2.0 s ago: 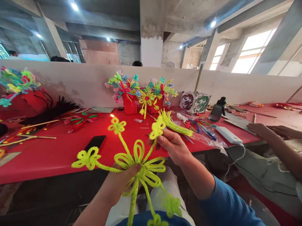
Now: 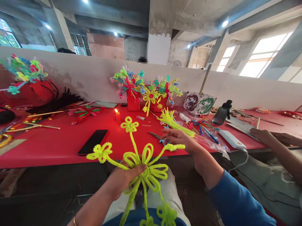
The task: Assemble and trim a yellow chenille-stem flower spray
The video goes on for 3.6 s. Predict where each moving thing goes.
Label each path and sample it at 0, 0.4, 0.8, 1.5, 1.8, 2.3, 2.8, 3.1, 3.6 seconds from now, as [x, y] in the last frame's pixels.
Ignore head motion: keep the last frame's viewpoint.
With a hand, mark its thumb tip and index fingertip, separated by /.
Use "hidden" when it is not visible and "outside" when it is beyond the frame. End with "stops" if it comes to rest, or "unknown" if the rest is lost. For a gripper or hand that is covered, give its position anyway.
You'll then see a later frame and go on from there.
yellow chenille-stem flower spray: [144, 171] [151, 178] [145, 172] [144, 173] [140, 172] [132, 157] [126, 149] [143, 140] [137, 140]
left hand: [148, 164]/[150, 160] [157, 171]/[159, 163] [147, 162]/[150, 157] [147, 165]/[150, 157] [143, 164]/[146, 158] [130, 155]/[130, 154] [122, 151]/[124, 148] [138, 166]/[140, 160] [143, 173]/[145, 171]
right hand: [163, 139]/[159, 133] [144, 132]/[144, 132] [147, 134]/[141, 140] [142, 139]/[137, 147] [153, 132]/[146, 135] [154, 166]/[149, 166] [133, 200]/[123, 198] [142, 183]/[135, 185] [144, 184]/[136, 188]

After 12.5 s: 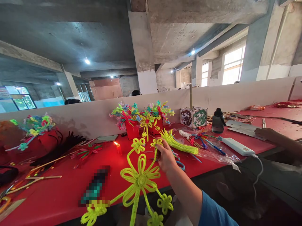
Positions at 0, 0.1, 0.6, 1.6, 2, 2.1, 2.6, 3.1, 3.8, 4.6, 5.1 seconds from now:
yellow chenille-stem flower spray: [141, 180] [139, 180] [145, 179] [167, 155] [167, 155] [167, 156] [168, 155] [159, 161] [140, 175] [140, 172] [144, 172]
right hand: [155, 145]/[156, 140] [154, 145]/[155, 137] [162, 146]/[162, 134] [159, 193]/[158, 198] [162, 191]/[160, 197] [162, 190]/[161, 197] [163, 190]/[160, 195] [157, 204]/[154, 208] outside outside outside

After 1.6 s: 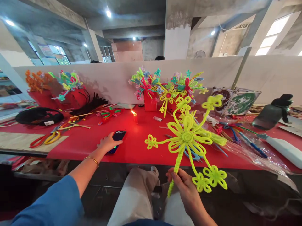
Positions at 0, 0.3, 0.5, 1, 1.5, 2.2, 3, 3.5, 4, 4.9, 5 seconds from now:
yellow chenille-stem flower spray: [187, 137] [187, 136] [187, 137] [188, 137] [176, 140] [154, 149] [154, 145] [157, 147] [154, 149] [151, 150] [152, 150]
left hand: [123, 140]/[114, 132] [122, 140]/[115, 131] [122, 140]/[114, 131] [125, 134]/[115, 127] [162, 182]/[161, 171] [157, 186]/[161, 181] [147, 171]/[149, 167] [145, 168]/[146, 167] [140, 164]/[142, 161] [140, 165]/[142, 160] [144, 169]/[145, 161]
right hand: [171, 171]/[167, 173] [174, 170]/[170, 172] [175, 169]/[171, 173] [175, 169]/[171, 171] [168, 181]/[163, 180] [151, 195]/[152, 206] [153, 207]/[148, 209] [151, 207]/[149, 206] [150, 206]/[151, 208] [153, 208]/[150, 207] [153, 208]/[150, 207]

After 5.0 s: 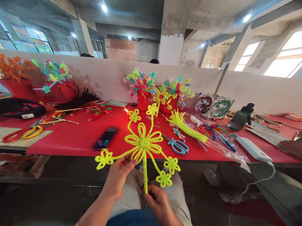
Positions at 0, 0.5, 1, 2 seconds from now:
right hand: [143, 193]/[141, 195] [142, 195]/[142, 198] [141, 198]/[141, 199] [141, 199]/[142, 202]

